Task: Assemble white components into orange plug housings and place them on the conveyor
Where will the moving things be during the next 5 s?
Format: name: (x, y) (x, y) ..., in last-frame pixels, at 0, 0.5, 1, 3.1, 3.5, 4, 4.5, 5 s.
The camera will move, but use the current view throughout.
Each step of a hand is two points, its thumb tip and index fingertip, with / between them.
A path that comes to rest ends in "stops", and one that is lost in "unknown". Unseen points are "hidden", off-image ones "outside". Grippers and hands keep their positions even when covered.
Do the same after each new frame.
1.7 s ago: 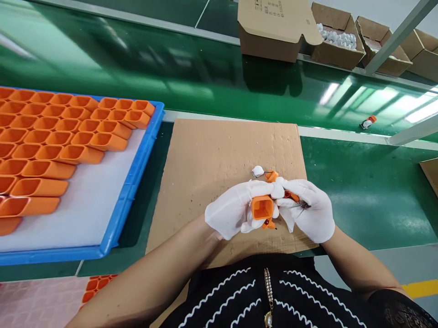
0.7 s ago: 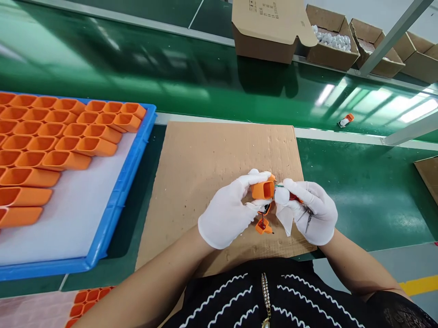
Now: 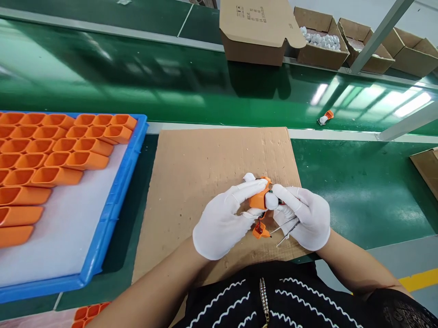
orange plug housing: (259, 198) (260, 200) hidden (271, 224) (258, 191) (261, 197) (260, 197) (263, 203)
orange plug with wired white component: (275, 201) (273, 202) (278, 199) hidden (274, 210) (278, 212) (280, 210) (281, 219)
metal tweezers: (290, 227) (282, 231) (268, 230) hidden (300, 185) (281, 191) (278, 190) (280, 197)

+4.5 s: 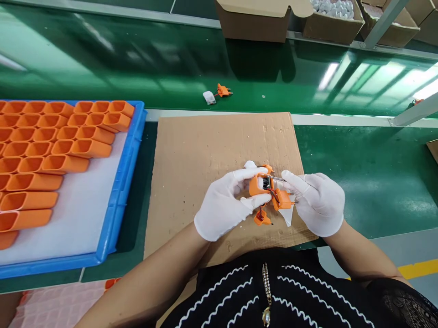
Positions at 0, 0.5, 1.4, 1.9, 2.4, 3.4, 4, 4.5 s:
orange plug housing: (260, 185) (263, 191) (264, 196) (265, 201) stops
orange plug with wired white component: (281, 199) (282, 207) (270, 221) (268, 232) (258, 234) (255, 227) (257, 227) (262, 224)
metal tweezers: (279, 179) (281, 186) (282, 191) (290, 189) (284, 195) (282, 191) (282, 194) (281, 195)
left hand: (267, 198)/(263, 174) (271, 204)/(271, 179) (262, 210)/(273, 183) (265, 218)/(278, 191) (266, 216)/(286, 194) (260, 209)/(284, 186) (266, 210)/(287, 187) (263, 209)/(282, 186)
right hand: (293, 183)/(278, 173) (299, 185)/(278, 182) (295, 184)/(277, 183) (290, 190)/(274, 188) (292, 191)/(277, 191) (292, 190)/(282, 182) (293, 190)/(282, 183) (287, 192)/(280, 188)

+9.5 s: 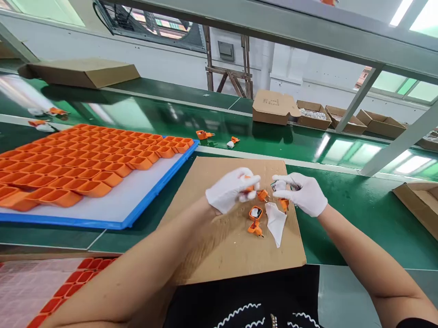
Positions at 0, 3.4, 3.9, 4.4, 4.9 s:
orange plug with wired white component: (282, 195) hidden (266, 191) (265, 188) (268, 184)
metal tweezers: (292, 186) hidden (278, 188) (273, 197) (283, 180)
left hand: (270, 179)/(255, 188) (256, 181)/(250, 188) (267, 176)/(263, 191) (269, 190)/(263, 185) (255, 188)/(260, 174)
right hand: (273, 195)/(273, 184) (275, 203)/(273, 190) (263, 192)/(261, 186) (266, 191)/(258, 180) (265, 184)/(266, 181)

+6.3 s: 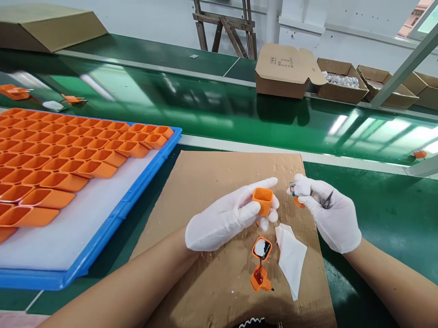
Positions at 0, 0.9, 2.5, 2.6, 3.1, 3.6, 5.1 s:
orange plug housing: (262, 200) (268, 211) (272, 210) (273, 212) (272, 207) (274, 214) (276, 221)
orange plug with wired white component: (299, 193) (287, 213) (292, 212) (294, 209) (281, 210) hidden (300, 216)
metal tweezers: (327, 200) (301, 243) (312, 229) (318, 205) (312, 247) hidden (293, 278)
left hand: (266, 205)/(277, 185) (273, 212)/(280, 200) (284, 221)/(283, 197) (285, 230)/(282, 205) (279, 222)/(277, 194) (281, 229)/(276, 202) (278, 233)/(278, 207)
right hand: (297, 198)/(294, 190) (295, 215)/(285, 198) (288, 218)/(279, 199) (278, 221)/(279, 206) (286, 218)/(279, 199) unknown

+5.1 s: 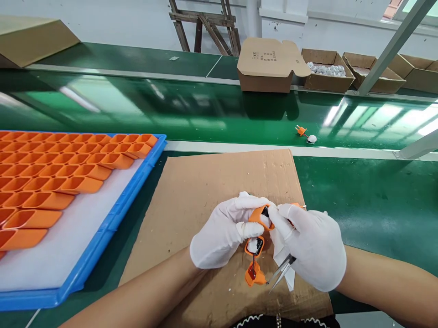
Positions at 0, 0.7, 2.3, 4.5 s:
orange plug housing: (261, 218) (265, 206) hidden (207, 131)
orange plug with wired white component: (287, 210) (277, 228) hidden (213, 120)
orange plug with wired white component: hidden hidden (382, 144) (307, 192)
metal tweezers: (282, 271) (296, 216) (289, 183) (317, 179)
left hand: (263, 230)/(264, 204) (267, 198)/(270, 197) unknown
right hand: (282, 217)/(277, 226) (270, 213)/(274, 218) (291, 189)/(280, 179) (303, 183)/(305, 174)

